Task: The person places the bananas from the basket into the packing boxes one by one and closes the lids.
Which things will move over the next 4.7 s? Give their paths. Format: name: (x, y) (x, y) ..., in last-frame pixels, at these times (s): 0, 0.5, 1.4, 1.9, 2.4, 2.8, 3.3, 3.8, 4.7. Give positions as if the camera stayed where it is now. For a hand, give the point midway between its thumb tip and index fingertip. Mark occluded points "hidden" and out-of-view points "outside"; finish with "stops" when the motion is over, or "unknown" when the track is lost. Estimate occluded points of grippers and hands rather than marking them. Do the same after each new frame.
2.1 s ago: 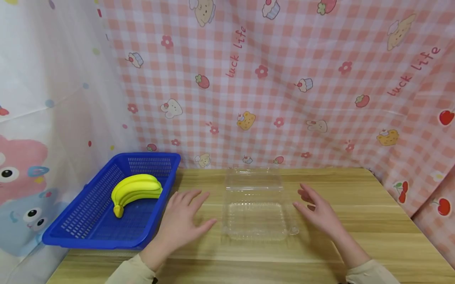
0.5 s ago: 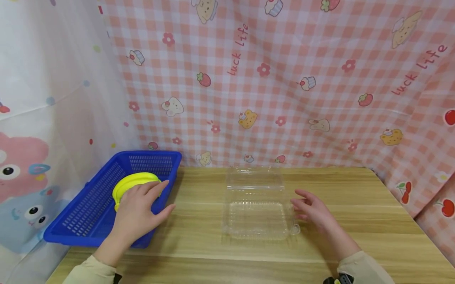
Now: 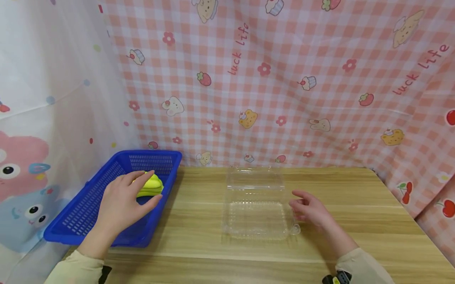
left hand: (159, 183) (151, 172) (151, 159) (150, 155) (151, 160) (155, 166) (158, 173) (159, 177) (157, 178)

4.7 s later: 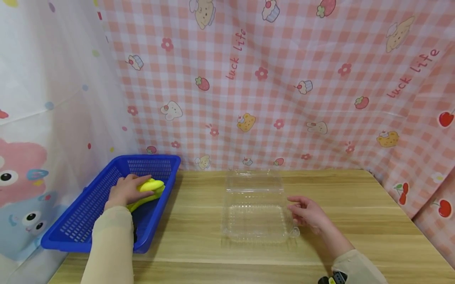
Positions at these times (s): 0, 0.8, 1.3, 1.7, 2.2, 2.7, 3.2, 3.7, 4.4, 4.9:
yellow banana bunch: (145, 192) (146, 189) (146, 183) (146, 180) (148, 175) (151, 167) (160, 161) (177, 159) (212, 168) (238, 178)
left hand: (156, 182) (155, 180) (154, 174) (152, 170) (154, 166) (157, 159) (166, 156) (183, 157) (216, 167) (239, 177)

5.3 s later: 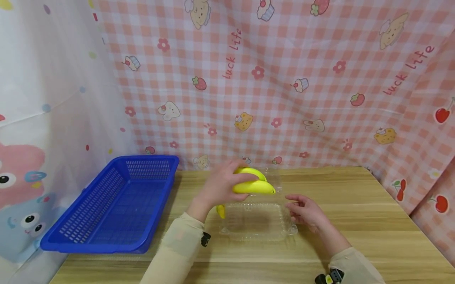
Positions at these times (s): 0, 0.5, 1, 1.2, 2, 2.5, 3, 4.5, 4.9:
yellow banana bunch: (247, 185) (259, 196) (260, 205) (261, 208) (262, 213) (262, 214) (264, 214) (254, 211) (254, 211)
left hand: (251, 185) (262, 195) (263, 204) (264, 206) (264, 210) (265, 209) (266, 207) (230, 182) (223, 181)
right hand: (282, 198) (282, 198) (282, 198) (282, 198) (282, 198) (282, 198) (282, 198) (288, 190) (288, 185)

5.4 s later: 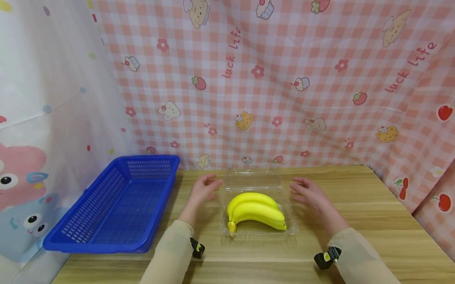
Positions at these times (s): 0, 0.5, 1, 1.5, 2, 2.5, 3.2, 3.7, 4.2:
clear plastic clamshell box: (256, 206) (256, 206) (256, 206) (255, 205) (255, 202) (255, 197) (255, 195) (255, 196) (256, 198)
left hand: (218, 176) (219, 177) (221, 179) (222, 179) (223, 177) (224, 171) (222, 166) (222, 167) (221, 170)
right hand: (287, 179) (285, 177) (281, 179) (278, 179) (277, 177) (280, 170) (280, 163) (282, 164) (285, 168)

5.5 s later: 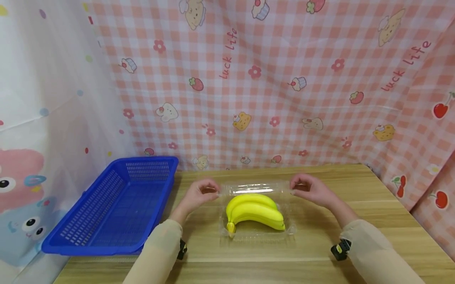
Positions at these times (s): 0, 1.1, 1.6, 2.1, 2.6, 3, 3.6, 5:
left hand: (218, 191) (219, 205) (219, 206) (219, 207) (219, 208) (220, 208) (219, 205) (219, 216)
right hand: (287, 188) (288, 203) (288, 205) (289, 205) (288, 205) (288, 205) (288, 204) (288, 212)

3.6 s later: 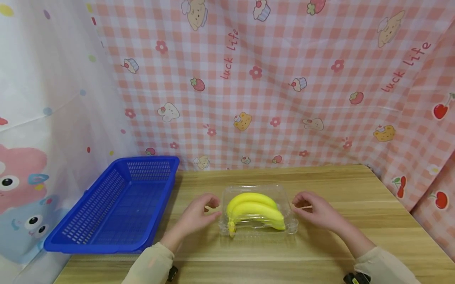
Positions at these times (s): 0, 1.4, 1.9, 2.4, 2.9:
left hand: (220, 205) (220, 215) (222, 218) (223, 218) unknown
right hand: (289, 204) (288, 211) (287, 214) (286, 216) unknown

